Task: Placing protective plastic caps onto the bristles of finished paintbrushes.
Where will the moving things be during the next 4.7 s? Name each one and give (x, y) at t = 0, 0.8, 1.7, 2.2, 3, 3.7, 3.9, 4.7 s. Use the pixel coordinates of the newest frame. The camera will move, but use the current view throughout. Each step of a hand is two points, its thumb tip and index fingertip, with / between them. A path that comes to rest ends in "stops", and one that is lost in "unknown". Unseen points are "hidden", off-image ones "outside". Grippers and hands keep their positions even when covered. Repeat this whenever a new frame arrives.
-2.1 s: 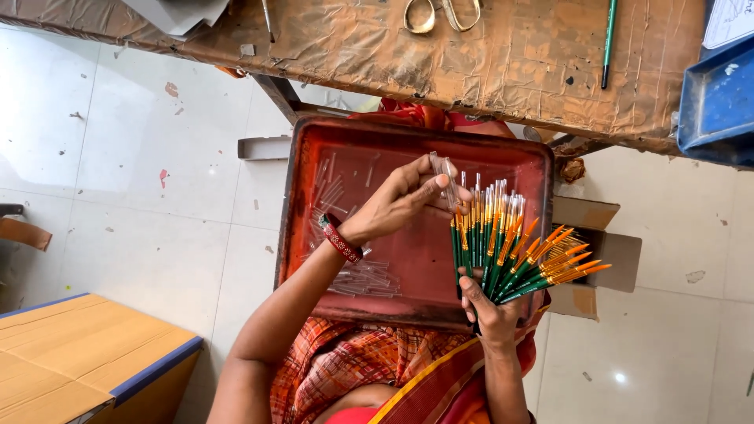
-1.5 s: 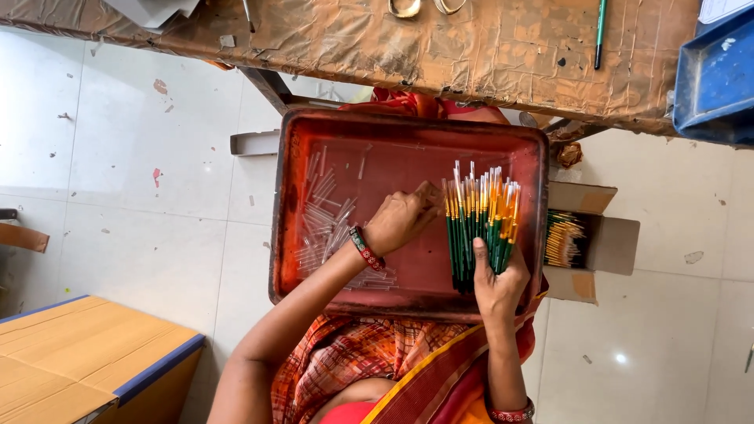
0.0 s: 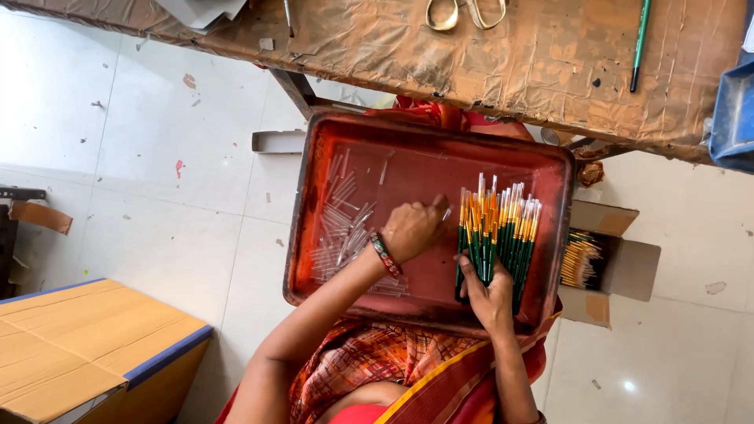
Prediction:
bunch of green paintbrushes: (483, 241) (516, 255) (524, 247) (524, 270) (534, 244) (514, 249) (510, 245) (521, 263)
handful of clear plastic caps: (447, 213) (464, 199) (470, 190) (473, 185) hidden hidden hidden (468, 206)
left hand: (438, 219)/(429, 207) (455, 208)/(465, 194) (456, 215)/(447, 201) (467, 185)/(484, 184) (355, 177)/(358, 176) (356, 180)/(353, 185) (370, 177)/(372, 178) (468, 204)/(480, 201)
right hand: (465, 257)/(464, 253) (486, 257)/(474, 254) (494, 250)/(491, 241) (481, 278)/(489, 269) (513, 253)/(523, 259) (494, 255)/(481, 244) (486, 256)/(475, 246) (480, 268)/(477, 262)

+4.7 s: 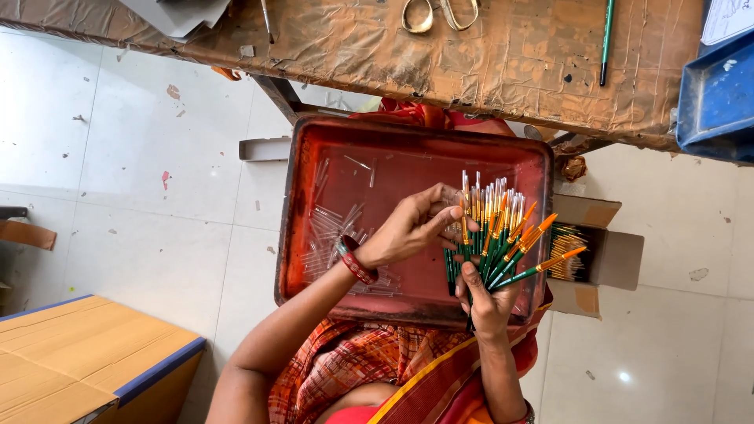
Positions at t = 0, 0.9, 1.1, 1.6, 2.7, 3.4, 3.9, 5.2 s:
bunch of green paintbrushes: (507, 259) (509, 265) (507, 260) (509, 243) (508, 241) (496, 255) (521, 241) (490, 256)
handful of clear plastic caps: (451, 205) (453, 187) (462, 212) hidden hidden (452, 207) hidden hidden
left hand: (451, 203)/(463, 200) (452, 190)/(470, 193) (473, 221)/(476, 223) (453, 222)/(451, 208) (458, 211)/(453, 200) (472, 217)/(466, 222) (365, 174)/(355, 155) (472, 234)/(462, 229)
right hand: (468, 266)/(464, 260) (468, 273)/(470, 269) (471, 264)/(472, 259) (492, 251)/(483, 248) (489, 255)/(479, 248) (471, 269)/(462, 264) (507, 251)/(503, 238) (472, 263)/(465, 255)

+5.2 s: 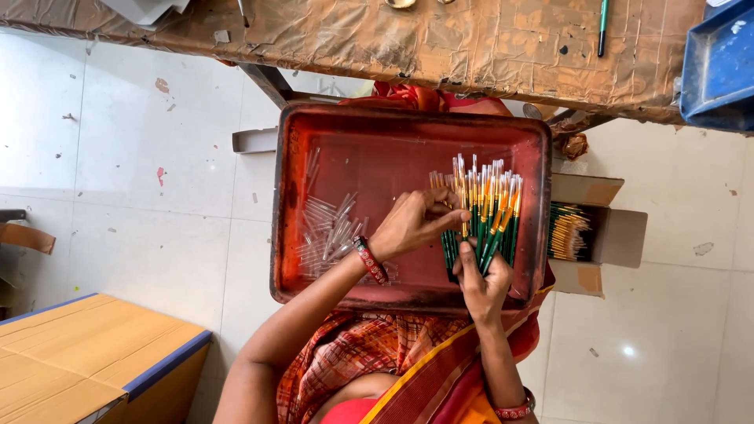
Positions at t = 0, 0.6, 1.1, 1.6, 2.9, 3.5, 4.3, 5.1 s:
bunch of green paintbrushes: (487, 239) (486, 242) (483, 243) (512, 227) (519, 229) (462, 236) hidden hidden
left hand: (466, 218)/(457, 213) (446, 180)/(462, 179) (459, 206)/(444, 205) (369, 208)/(365, 211) (341, 162)/(352, 140) (436, 183)/(451, 173) (470, 207)/(460, 194) (466, 219)/(445, 221)
right hand: (467, 247)/(461, 240) (467, 258)/(458, 251) (466, 249)/(452, 244) (507, 234)/(499, 218) (488, 233)/(499, 222) (463, 253)/(451, 245) (494, 247)/(506, 229) outside

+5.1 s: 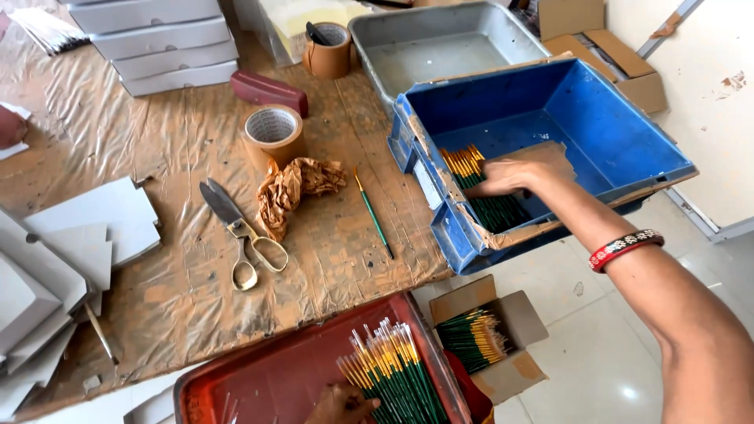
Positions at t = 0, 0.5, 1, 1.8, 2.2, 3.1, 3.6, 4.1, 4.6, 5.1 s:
large bunch of green paintbrushes: (485, 194) (473, 179) (488, 167) (435, 124) (331, 256) (373, 421) outside stops
right hand: (464, 195)/(497, 184) (459, 175)/(487, 173) (471, 171)/(488, 157) (400, 141)/(417, 113) (294, 267)/(307, 256) outside outside outside outside outside

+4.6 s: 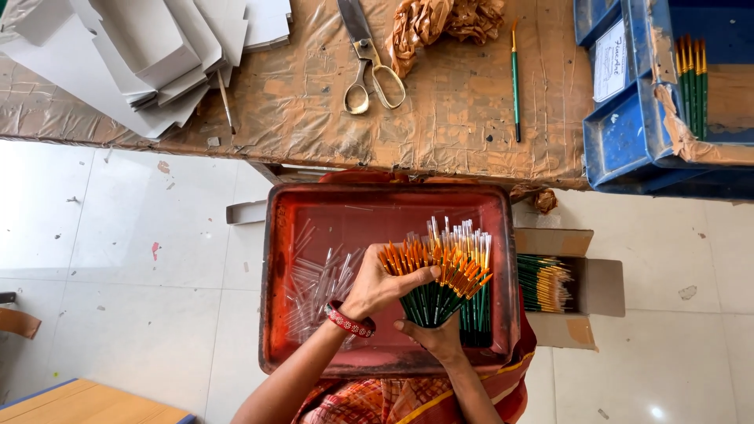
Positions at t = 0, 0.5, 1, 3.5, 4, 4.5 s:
large bunch of green paintbrushes: (434, 286) (433, 287) (492, 273) (445, 272) stops
single green paintbrush: hidden (433, 246) (445, 263) hidden hidden (342, 353)
left hand: (434, 273)/(429, 270) (437, 234)/(434, 226) (437, 237)/(448, 233) unknown
right hand: (398, 322)/(410, 308) (395, 316)/(409, 315) (463, 287)/(455, 289) (414, 303)/(416, 298) (411, 308)/(417, 302) (410, 310)/(415, 304)

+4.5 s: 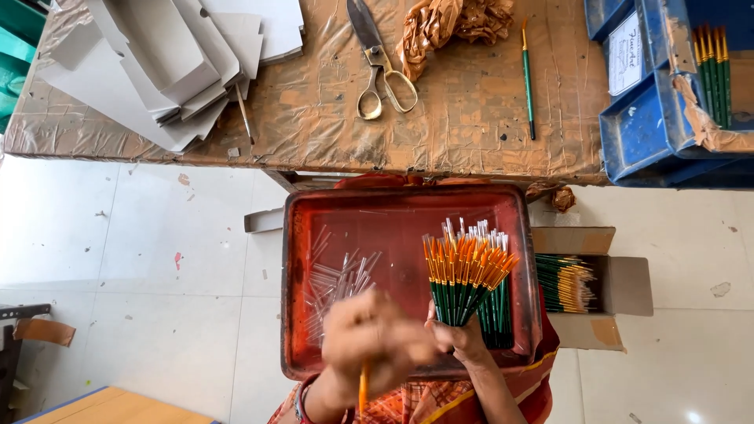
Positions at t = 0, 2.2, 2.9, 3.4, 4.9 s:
large bunch of green paintbrushes: (462, 289) (457, 281) (460, 280) (454, 286) (456, 262)
single green paintbrush: (364, 371) (426, 336) (420, 287) (406, 279) hidden
single green paintbrush: hidden (490, 372) (433, 277) (412, 273) hidden
left hand: (436, 350)/(435, 353) (411, 393)/(414, 406) (456, 278)/(460, 259) (454, 275)/(442, 256) unknown
right hand: (428, 323)/(433, 317) (425, 317)/(425, 306) (423, 311)/(428, 295) (413, 305)/(420, 298) (418, 288)/(426, 276)

